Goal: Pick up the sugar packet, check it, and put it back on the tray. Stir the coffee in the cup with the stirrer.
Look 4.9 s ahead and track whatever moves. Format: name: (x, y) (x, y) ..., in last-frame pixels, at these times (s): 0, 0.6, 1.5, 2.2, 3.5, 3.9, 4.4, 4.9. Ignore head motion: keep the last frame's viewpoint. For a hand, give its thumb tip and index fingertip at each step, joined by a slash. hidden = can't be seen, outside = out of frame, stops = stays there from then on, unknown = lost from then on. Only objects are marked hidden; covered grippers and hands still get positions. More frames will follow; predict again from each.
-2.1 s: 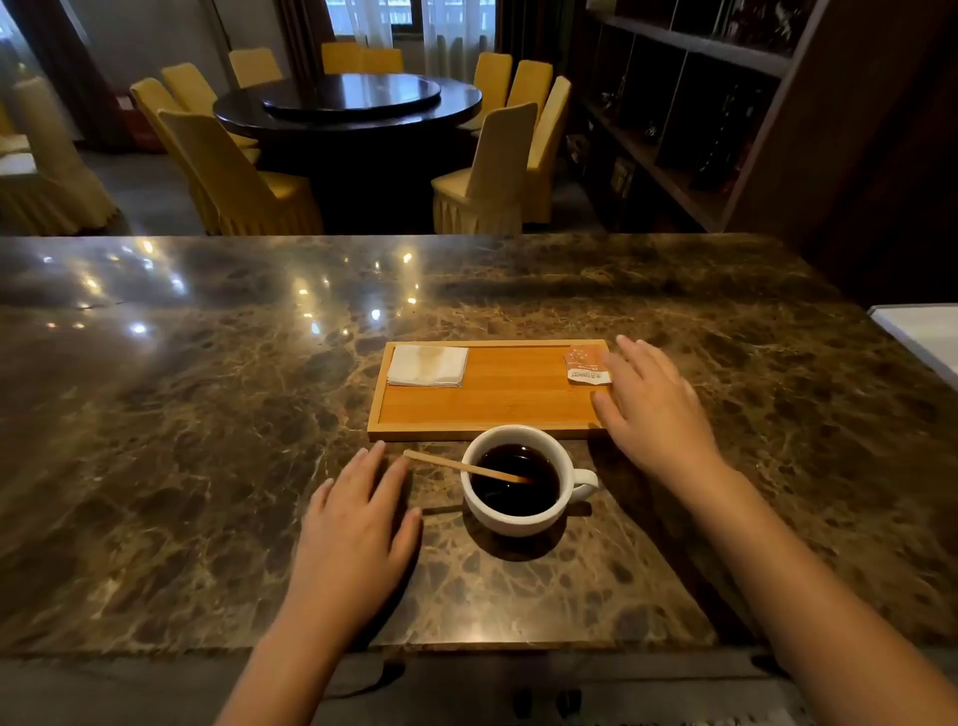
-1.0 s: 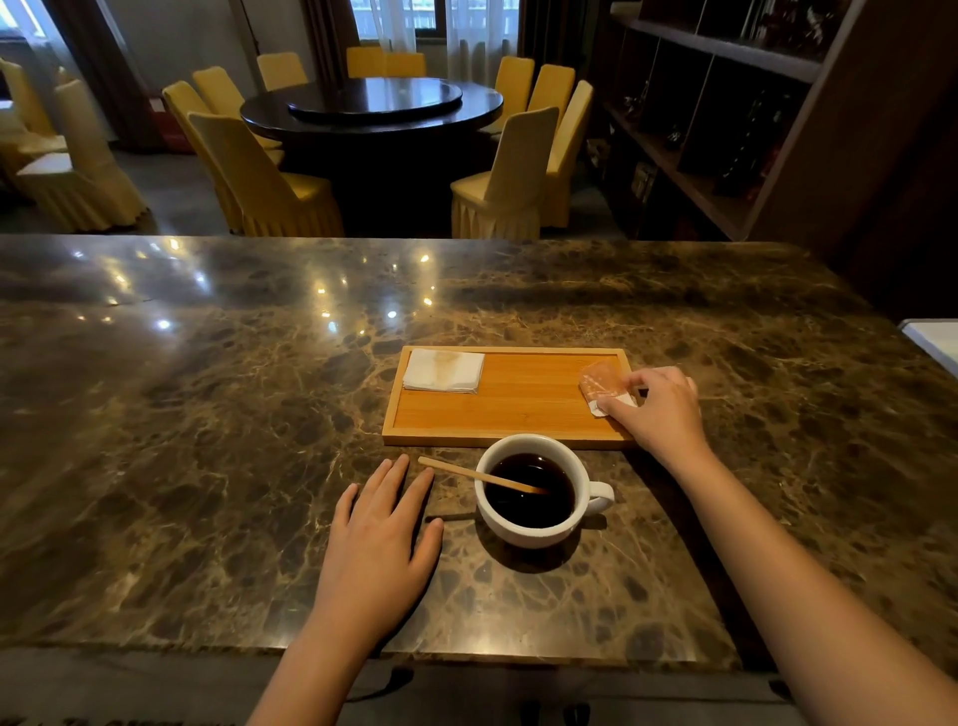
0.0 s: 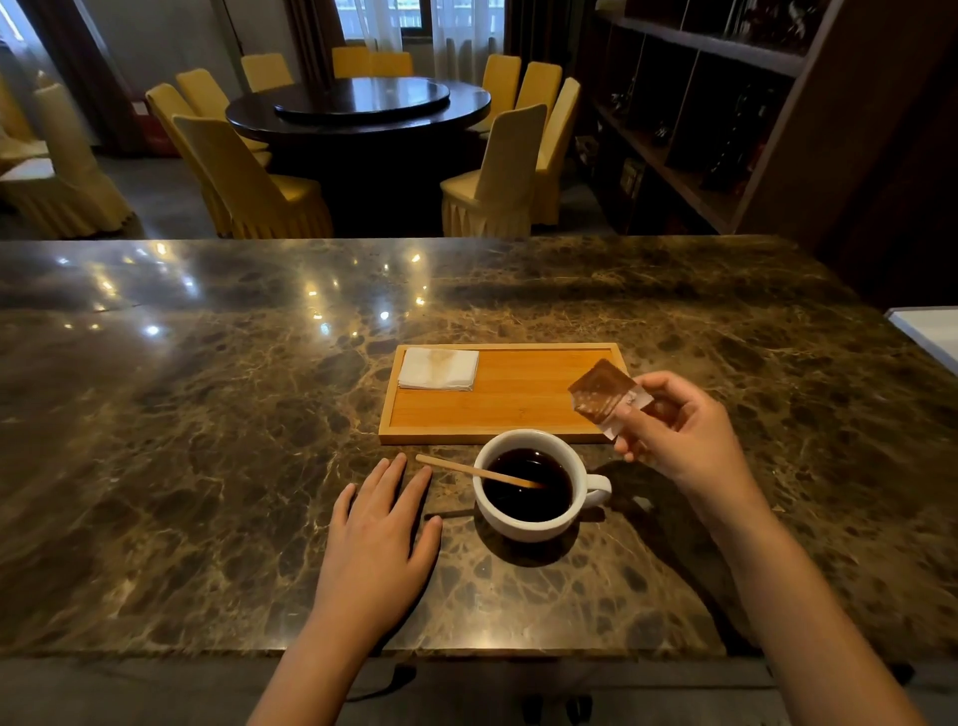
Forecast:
brown and white sugar packet: (608, 397) (562, 423) (615, 366) (596, 371) stops
wooden stirrer: (479, 472) (479, 472) (479, 472) (479, 472) (425, 464) (563, 421) (596, 448) (570, 448)
right hand: (615, 406)/(614, 389) (587, 423)/(569, 401) (630, 379)/(627, 373) (616, 382)/(612, 359) (429, 467)/(427, 455) (556, 395)/(545, 386) (611, 433)/(602, 423) (594, 442)/(582, 435)

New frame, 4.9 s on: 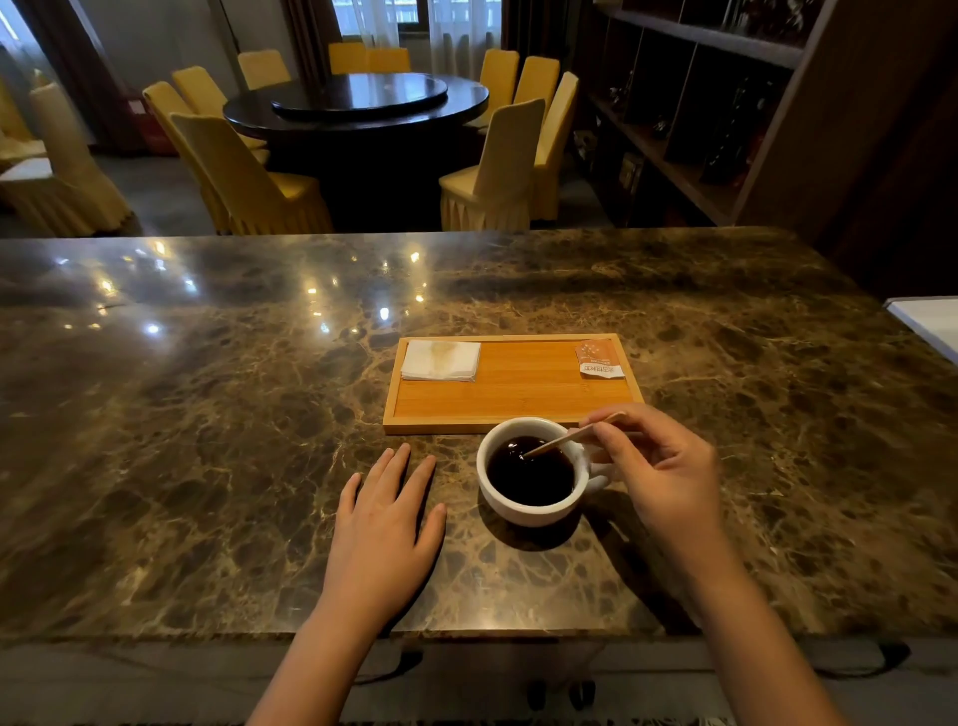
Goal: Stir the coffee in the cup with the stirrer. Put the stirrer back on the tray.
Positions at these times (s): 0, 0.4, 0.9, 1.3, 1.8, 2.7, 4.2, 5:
wooden stirrer: (572, 436) (588, 466) (578, 446) (588, 469) (586, 444) (569, 436) (522, 322) (430, 371)
right hand: (596, 428)/(584, 422) (600, 452)/(589, 453) (596, 446)/(582, 439) (607, 452)/(599, 452) (608, 440)/(593, 430) (597, 431)/(584, 426) (543, 316)/(526, 294) (445, 402)/(428, 393)

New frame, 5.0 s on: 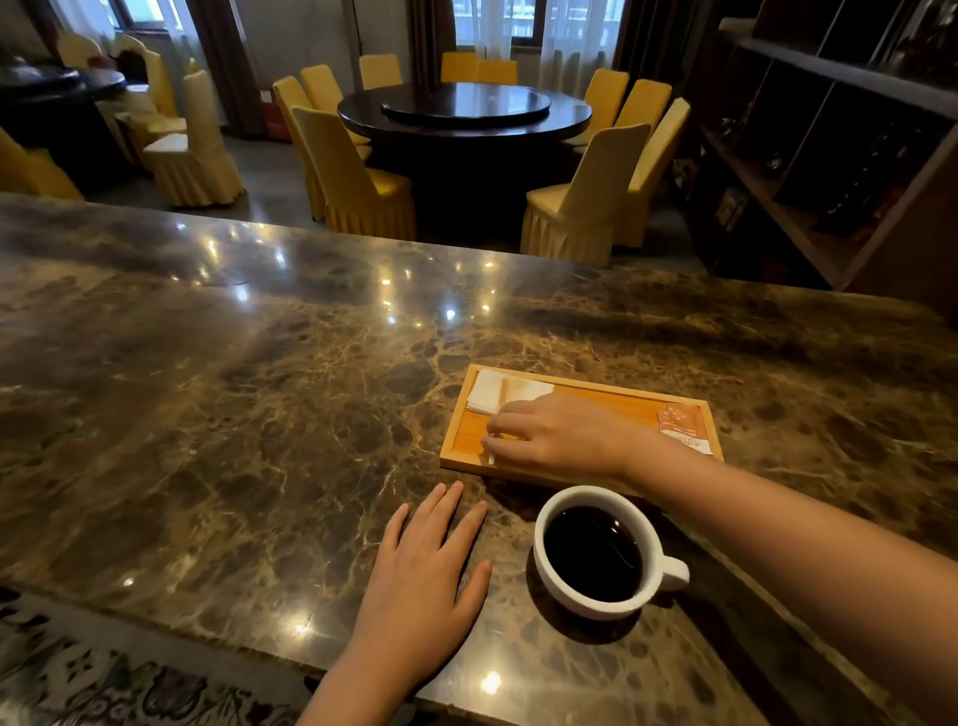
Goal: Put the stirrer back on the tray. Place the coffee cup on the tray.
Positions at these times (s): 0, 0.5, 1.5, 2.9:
wooden stirrer: (498, 412) (499, 433) stops
white coffee cup: (597, 552) (597, 552) (595, 551) (612, 404)
right hand: (508, 448)/(491, 433) (542, 457)/(527, 429) (661, 557)/(646, 580) (667, 402)/(652, 425)

